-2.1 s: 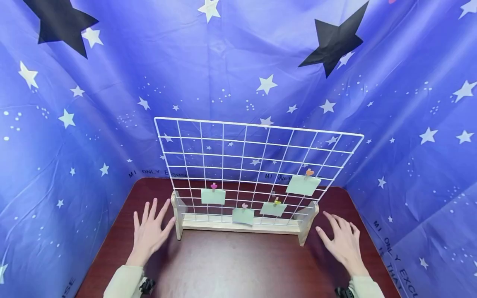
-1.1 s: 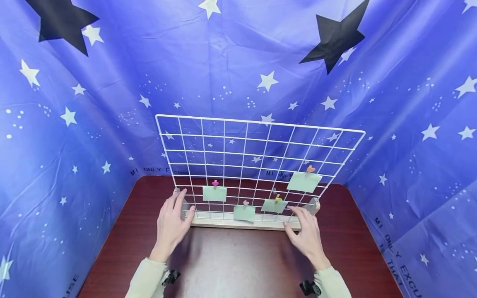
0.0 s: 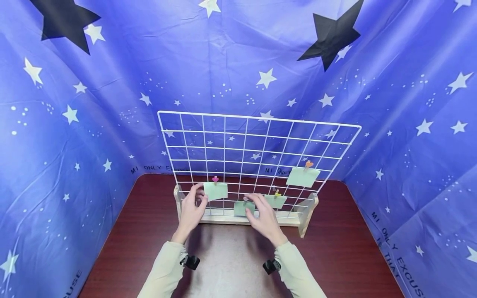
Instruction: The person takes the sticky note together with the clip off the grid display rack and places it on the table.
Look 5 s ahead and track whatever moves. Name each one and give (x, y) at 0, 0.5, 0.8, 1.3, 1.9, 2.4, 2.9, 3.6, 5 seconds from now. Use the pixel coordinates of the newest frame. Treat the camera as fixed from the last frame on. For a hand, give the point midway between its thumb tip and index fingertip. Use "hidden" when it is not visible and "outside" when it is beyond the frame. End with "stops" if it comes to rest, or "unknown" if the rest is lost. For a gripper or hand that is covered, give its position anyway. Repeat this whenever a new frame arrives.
light green sticky note: (215, 191) (216, 193) (216, 193) (213, 192) (213, 193) (213, 192) (214, 192) (217, 206) (214, 223)
wooden clip with hot pink heart: (215, 180) (215, 180) (215, 180) (215, 180) (215, 179) (215, 181) (217, 182) (217, 183) (220, 195)
left hand: (208, 191) (208, 186) (208, 186) (208, 186) (208, 186) (208, 186) (208, 187) (212, 198) (205, 217)
right hand: (249, 203) (239, 191) (233, 187) (220, 181) (217, 182) (216, 183) (218, 181) (218, 180) (223, 194)

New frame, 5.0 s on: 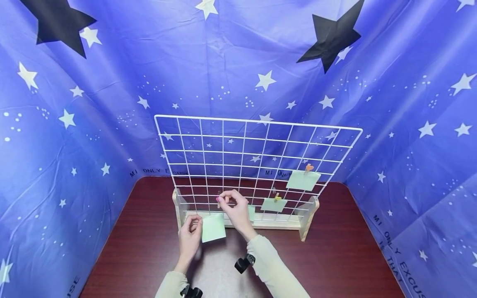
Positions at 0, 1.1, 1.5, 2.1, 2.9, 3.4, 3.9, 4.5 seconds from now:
light green sticky note: (213, 228) (206, 256) (204, 259) (201, 257) (205, 259) (204, 258) (206, 254) (206, 254)
wooden clip with hot pink heart: (218, 200) (250, 225) (259, 230) (274, 238) (286, 239) (287, 241) (287, 242) hidden
left hand: (203, 222) (197, 237) (195, 240) (194, 239) (195, 240) (196, 240) (198, 238) (205, 231)
right hand: (222, 199) (254, 228) (263, 230) (279, 236) (291, 239) (292, 239) (290, 239) (280, 229)

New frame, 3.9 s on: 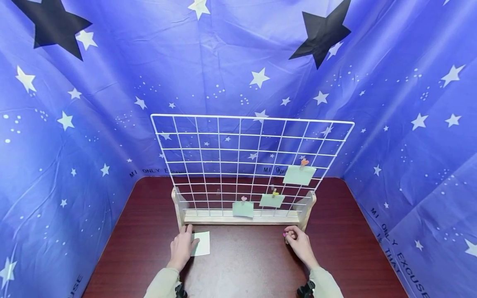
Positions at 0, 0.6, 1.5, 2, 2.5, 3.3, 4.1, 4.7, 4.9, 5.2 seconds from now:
left hand: (198, 235) (204, 229) (216, 224) (227, 216) (234, 209) (237, 207) (236, 205) (236, 206) (234, 208) (231, 211)
right hand: (289, 234) (278, 224) (262, 208) (251, 205) (249, 205) (247, 203) stops

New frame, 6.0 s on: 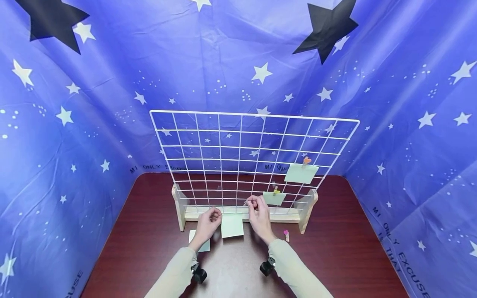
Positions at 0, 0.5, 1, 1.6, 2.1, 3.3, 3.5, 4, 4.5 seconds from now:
light green sticky note: (232, 226) (227, 228) (220, 230) (211, 229) (209, 231) (204, 240) (204, 239) (204, 236) (208, 241)
wooden clip with pale pink heart: (247, 204) (250, 209) (261, 212) (268, 220) (274, 222) (295, 235) stops
left hand: (224, 218) (218, 221) (212, 222) (203, 223) (201, 224) (198, 231) (197, 231) (197, 227) (196, 227)
right hand: (251, 203) (254, 209) (266, 213) (273, 220) (280, 221) (302, 232) stops

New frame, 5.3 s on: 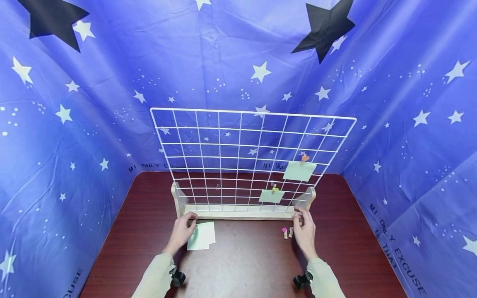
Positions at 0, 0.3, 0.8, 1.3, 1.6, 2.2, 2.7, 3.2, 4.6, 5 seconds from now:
left hand: (198, 221) (201, 220) (206, 220) (214, 222) (219, 226) (224, 220) (231, 213) (243, 210) (267, 197) (267, 196)
right hand: (299, 212) (296, 205) (290, 194) (282, 190) stops

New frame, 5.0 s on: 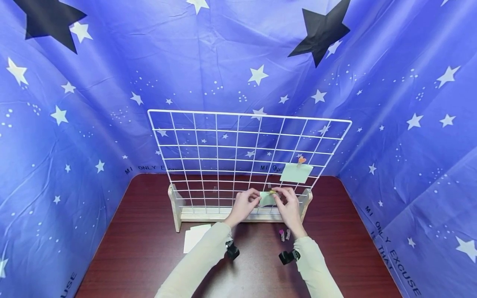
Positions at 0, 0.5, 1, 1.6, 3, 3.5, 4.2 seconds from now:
light green sticky note: (267, 199) (267, 199) (267, 204) (263, 210) (239, 225) (229, 225) (221, 230)
wooden clip with yellow heart: (272, 192) (273, 193) (274, 194) (277, 195) (281, 201) (285, 205) (293, 209)
left hand: (264, 198) (264, 198) (261, 201) (257, 206) (233, 219) (222, 221) (215, 226)
right hand: (277, 193) (277, 193) (278, 193) (282, 194) (287, 202) (291, 206) (297, 209)

